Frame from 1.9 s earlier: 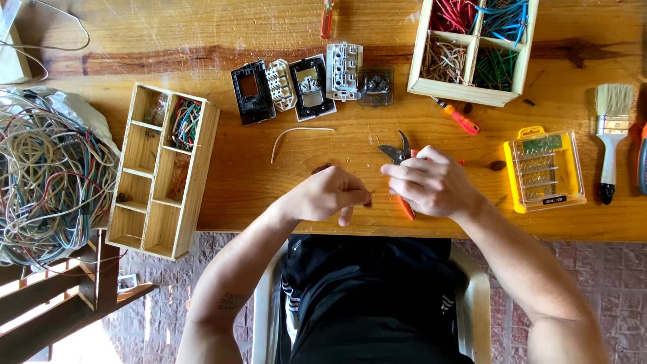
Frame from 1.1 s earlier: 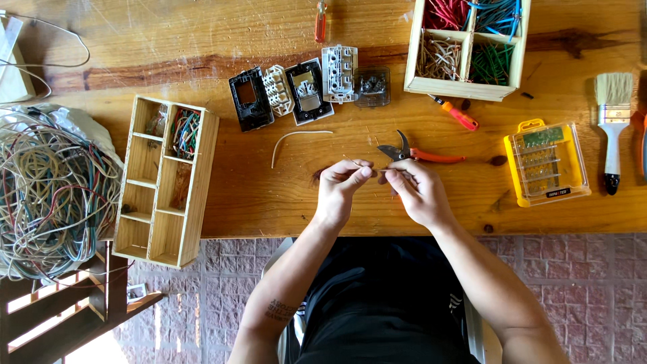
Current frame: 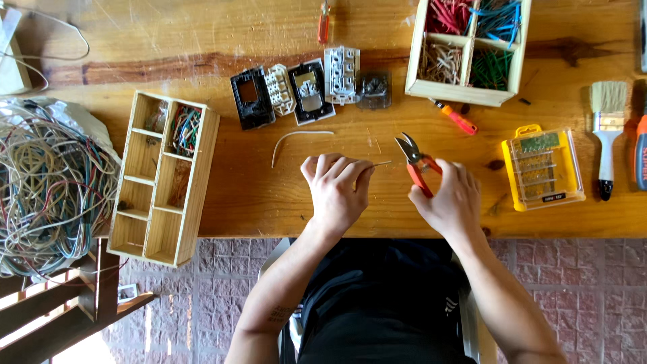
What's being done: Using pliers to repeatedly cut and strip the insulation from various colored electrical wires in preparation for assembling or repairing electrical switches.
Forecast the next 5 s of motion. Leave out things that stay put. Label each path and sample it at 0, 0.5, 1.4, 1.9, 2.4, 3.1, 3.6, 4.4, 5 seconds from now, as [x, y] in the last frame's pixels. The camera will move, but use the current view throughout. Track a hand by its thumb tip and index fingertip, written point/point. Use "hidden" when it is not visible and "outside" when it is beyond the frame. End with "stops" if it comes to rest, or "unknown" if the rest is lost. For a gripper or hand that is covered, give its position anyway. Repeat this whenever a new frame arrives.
orange-handled cutting pliers: [420, 167] [408, 200] [397, 192] [394, 197] [393, 201] [395, 197] [402, 194] [394, 189] [409, 164]
short white wire piece: [378, 164] [390, 164] [386, 160] [384, 164] [381, 165] [386, 161] [389, 158] [358, 123] [393, 174]
left hand: [367, 166]/[370, 168] [383, 167]/[383, 168] [381, 161]/[378, 164] [372, 172]/[374, 171] [374, 168]/[372, 172] [376, 166]/[374, 168] [384, 161]/[382, 167] [347, 129]/[353, 131] [386, 170]/[383, 172]
right hand: [415, 190]/[439, 161] [404, 216]/[393, 221] [389, 203]/[387, 201] [386, 211]/[385, 202] [386, 215]/[386, 208] [388, 214]/[390, 198] [394, 210]/[394, 196] [387, 209]/[405, 178] [399, 179]/[392, 181]

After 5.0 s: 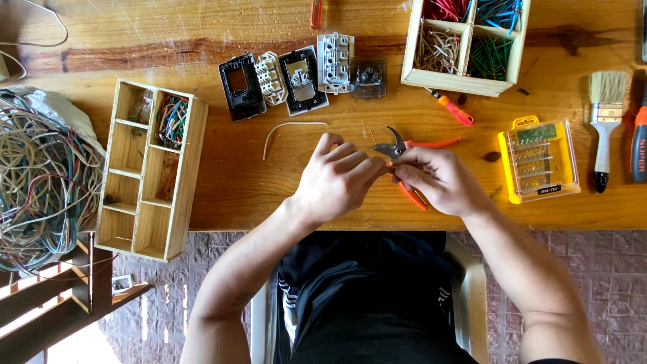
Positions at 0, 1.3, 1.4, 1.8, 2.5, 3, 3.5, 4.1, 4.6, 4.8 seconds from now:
short white wire piece: [389, 167] [391, 186] [390, 187] [272, 139] [295, 202] [288, 182] [354, 174] [385, 177] [388, 189] [386, 192]
left hand: [382, 164]/[379, 166] [381, 185]/[380, 191] [380, 184]/[381, 190] [262, 147]/[269, 155] [290, 205]/[294, 200] [279, 186]/[284, 181] [344, 178]/[348, 175] [378, 178]/[373, 182] [379, 189]/[369, 192] [376, 191]/[365, 197]
right hand: [395, 173]/[388, 173] [402, 188]/[405, 185] [400, 189]/[403, 185] [488, 132]/[493, 132] [185, 118]/[178, 118] [302, 136]/[298, 136] [362, 172]/[367, 162] [394, 178]/[408, 178] [399, 190]/[413, 195] [397, 193]/[412, 200]

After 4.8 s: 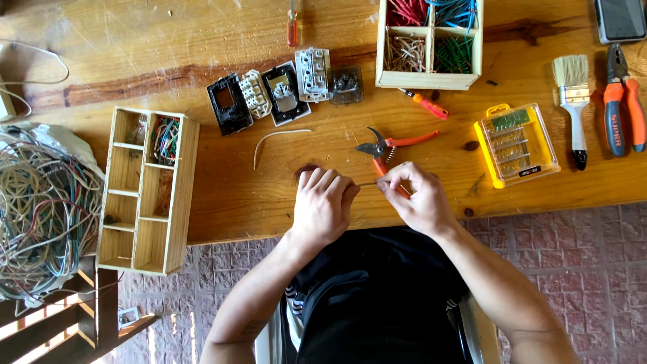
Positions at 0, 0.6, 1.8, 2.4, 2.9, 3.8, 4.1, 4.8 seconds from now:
short white wire piece: [368, 184] [373, 169] [377, 145] [374, 150] [380, 148] [380, 138] [374, 140] [372, 150]
left hand: [357, 183]/[348, 191] [362, 172]/[356, 173] [360, 150]/[357, 152] [359, 145]/[357, 168] [373, 146]/[366, 162] [358, 149]/[352, 131] [358, 144]/[360, 142] [356, 153]/[353, 154]
right hand: [379, 185]/[394, 189] [388, 169]/[407, 172] [391, 144]/[408, 148] [387, 145]/[405, 152] [392, 135]/[388, 165] [391, 131]/[388, 149] [385, 136]/[383, 152] [383, 150]/[381, 144]

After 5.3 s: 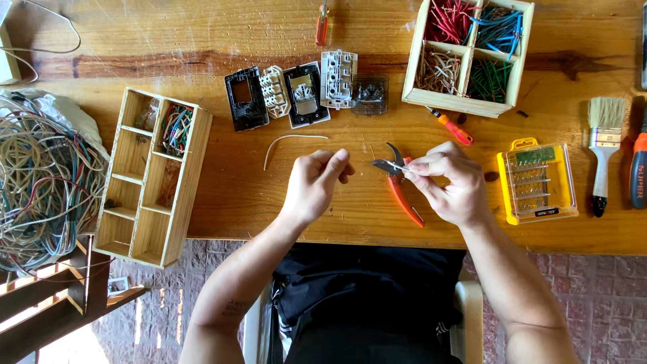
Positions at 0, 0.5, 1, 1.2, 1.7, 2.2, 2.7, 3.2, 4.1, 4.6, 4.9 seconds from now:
orange-handled cutting pliers: [401, 175] [401, 175] [401, 175] [401, 175] [401, 175] [408, 172] [375, 197] [374, 191] [384, 197] stops
short white wire piece: [398, 167] [394, 175] [413, 123] [435, 78] hidden hidden hidden hidden hidden hidden hidden
long curved white wire: [288, 135] [288, 135] [288, 135] [288, 135] [288, 135] [299, 139] [345, 155] [356, 163] [367, 168] [365, 167] [341, 158]
left hand: [347, 152]/[352, 174] [374, 171]/[370, 169] [338, 172]/[336, 182] [338, 187]/[334, 192] [291, 158]/[288, 157] [292, 147]/[289, 147] [333, 163]/[330, 167] [349, 170]/[346, 173] [354, 174]/[359, 170] [351, 176]/[360, 167] [333, 165]/[338, 164]
right hand: [407, 169]/[409, 169] [402, 179]/[405, 176] [424, 137]/[425, 138] [442, 81]/[452, 75] [414, 171]/[449, 139] [407, 196]/[434, 172] [379, 208]/[361, 206] [372, 199]/[362, 203] [378, 197]/[373, 211] [377, 193]/[376, 213] [380, 195]/[373, 206]

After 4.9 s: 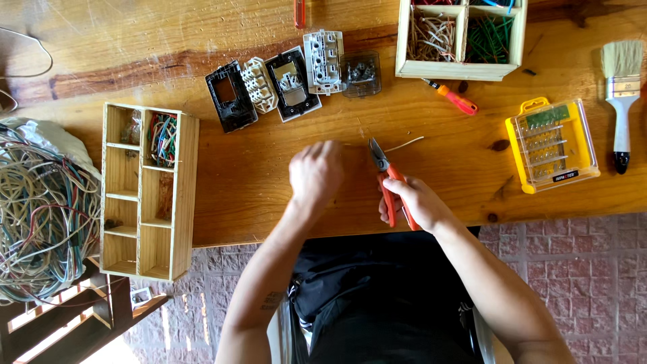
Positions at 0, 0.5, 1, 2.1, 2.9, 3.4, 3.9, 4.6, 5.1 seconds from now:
orange-handled cutting pliers: [390, 179] [440, 180] [424, 186] [387, 185] [392, 185] [395, 189] [398, 187] [398, 189] [396, 194]
long curved white wire: [339, 146] [290, 136] stops
short white wire piece: [405, 144] [402, 146] [390, 139] [367, 158] [368, 158] [375, 159] [380, 156] [378, 160] [377, 161]
left hand: [332, 155]/[336, 152] [378, 152]/[375, 151] [367, 146]/[364, 148] [355, 161]/[357, 166] [361, 159]/[360, 165] [365, 164]/[367, 162] [374, 161]/[370, 159] [371, 166]/[371, 163] [373, 166]/[375, 174]
right hand: [384, 180]/[379, 192] [441, 189]/[424, 184] [422, 196]/[412, 197] [379, 195]/[383, 197] [383, 202]/[387, 192] [388, 206]/[394, 194] [390, 206]/[401, 191] [389, 208]/[402, 189] [388, 213]/[399, 191]

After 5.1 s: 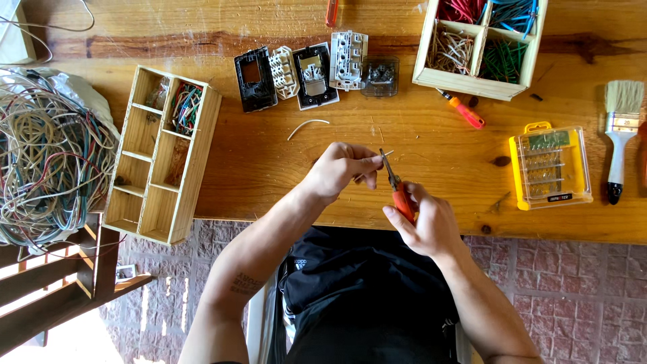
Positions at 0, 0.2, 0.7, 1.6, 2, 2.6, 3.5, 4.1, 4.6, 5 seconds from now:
orange-handled cutting pliers: [398, 192] [397, 189] [394, 188] [394, 167] stops
short white wire piece: [385, 155] [378, 154] [374, 153] [379, 149] [380, 148] [380, 147] [380, 147] [381, 146] [380, 146] [371, 137]
left hand: [380, 160]/[381, 169] [376, 158]/[374, 165] [369, 149]/[372, 164] [374, 150]/[374, 150] [376, 147]/[375, 152] [376, 143]/[376, 146] [375, 145]/[374, 147] [374, 144]/[374, 147] [373, 143]/[373, 146] [367, 138]/[368, 147]
right hand: [388, 208]/[401, 189] [388, 206]/[401, 187] [382, 207]/[396, 185] [384, 145]/[388, 158] [385, 150]/[389, 151] [385, 147]/[389, 149] [385, 148]/[388, 150] [387, 146]/[391, 149] [387, 146]/[390, 149] [395, 143]/[397, 146]

